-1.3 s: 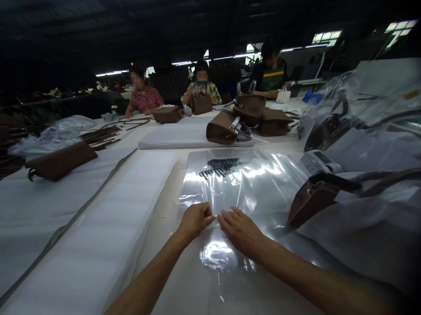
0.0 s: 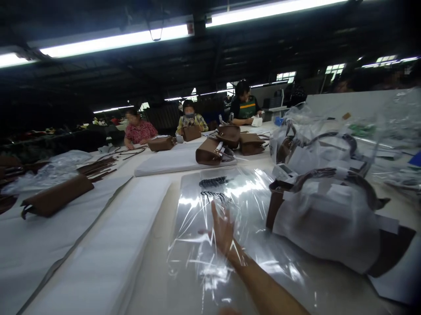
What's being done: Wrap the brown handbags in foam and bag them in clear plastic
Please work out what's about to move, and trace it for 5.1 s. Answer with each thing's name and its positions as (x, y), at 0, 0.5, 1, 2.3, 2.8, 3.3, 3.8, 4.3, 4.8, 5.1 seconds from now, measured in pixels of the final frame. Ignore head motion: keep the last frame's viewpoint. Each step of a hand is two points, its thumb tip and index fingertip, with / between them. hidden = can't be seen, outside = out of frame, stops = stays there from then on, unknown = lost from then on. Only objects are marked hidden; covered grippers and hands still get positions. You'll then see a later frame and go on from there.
clear plastic bag with black logo: (217, 236) (211, 242) (206, 246) hidden hidden (203, 250) (220, 257) (233, 264) (231, 283) (245, 268)
foam-wrapped brown handbag: (332, 223) (332, 223) (332, 223) (332, 223) (336, 222) outside (282, 293) (277, 298) (259, 275) (260, 278)

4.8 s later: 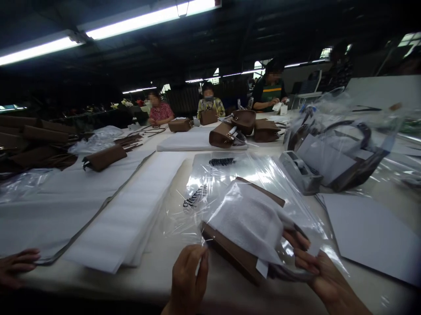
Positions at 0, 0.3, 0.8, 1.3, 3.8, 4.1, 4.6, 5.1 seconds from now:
clear plastic bag with black logo: (220, 219) (233, 212) (229, 218) (239, 215) (229, 191) stops
foam-wrapped brown handbag: (245, 227) (244, 226) (236, 231) (236, 216) (228, 193) stops
white-faced cardboard sheet: (372, 234) (372, 234) (372, 234) (372, 234) (374, 216) (364, 222) (367, 230) (382, 224)
left hand: (204, 257)/(210, 250) (215, 218)/(219, 212) (236, 177)/(238, 180) (197, 222)/(182, 207) (321, 262)/(322, 253) (337, 232)/(337, 236) (329, 234)/(325, 242) (344, 238)/(329, 228)
right hand: (299, 239)/(297, 233) (295, 234)/(295, 235) (285, 229)/(278, 228) (285, 232)/(280, 227) (389, 257)/(369, 245) (374, 271)/(358, 256) (363, 204)/(356, 196) (378, 201)/(369, 196)

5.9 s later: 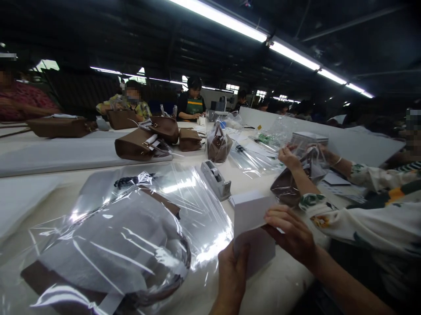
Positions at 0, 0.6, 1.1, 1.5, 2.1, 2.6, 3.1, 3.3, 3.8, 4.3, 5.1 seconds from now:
clear plastic bag with black logo: (109, 254) (109, 254) (119, 254) (128, 256) (108, 254) (109, 251) (104, 241) (103, 242) (105, 241) (107, 238) (95, 248)
foam-wrapped brown handbag: (109, 254) (109, 254) (109, 254) (109, 254) (109, 254) (118, 261) (122, 233) (124, 235) (127, 238) (128, 238) (114, 245)
white-faced cardboard sheet: (253, 223) (249, 224) (186, 249) (112, 277) (113, 248) (113, 248) (102, 237) (104, 240) (114, 238) (118, 239) (108, 235)
white-faced cardboard sheet: (262, 248) (291, 265) (291, 265) (291, 265) (283, 241) (290, 233) (273, 286) outside (184, 312) (177, 300) (167, 312)
left hand: (249, 243)/(252, 246) (237, 232)/(237, 242) outside outside unknown
right hand: (271, 224)/(267, 216) (290, 196)/(294, 177) unknown

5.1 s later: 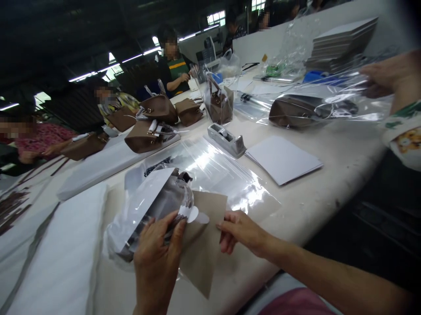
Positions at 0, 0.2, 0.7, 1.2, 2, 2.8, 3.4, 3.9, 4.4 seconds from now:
clear plastic bag with black logo: (150, 219) (149, 218) (151, 220) (146, 221) (146, 221) (152, 225) (159, 230) (172, 224) (145, 206)
foam-wrapped brown handbag: (155, 213) (154, 211) (154, 214) (150, 213) (148, 211) (158, 220) (168, 229) (148, 234) (122, 240)
white-faced cardboard sheet: (138, 206) (139, 206) (139, 209) (131, 211) (120, 217) (125, 226) (130, 236) (112, 236) outside
white-faced cardboard sheet: (201, 241) (198, 239) (206, 218) (195, 227) (190, 227) (187, 248) hidden hidden hidden
left hand: (184, 223)/(180, 213) (182, 222)/(177, 213) (180, 225)/(175, 215) (165, 221)/(160, 213) (160, 218)/(156, 209) unknown
right hand: (213, 224)/(214, 231) (209, 229)/(208, 233) (218, 209)/(218, 215) (204, 219)/(207, 224) (200, 210)/(198, 209) (206, 210)/(207, 231) unknown

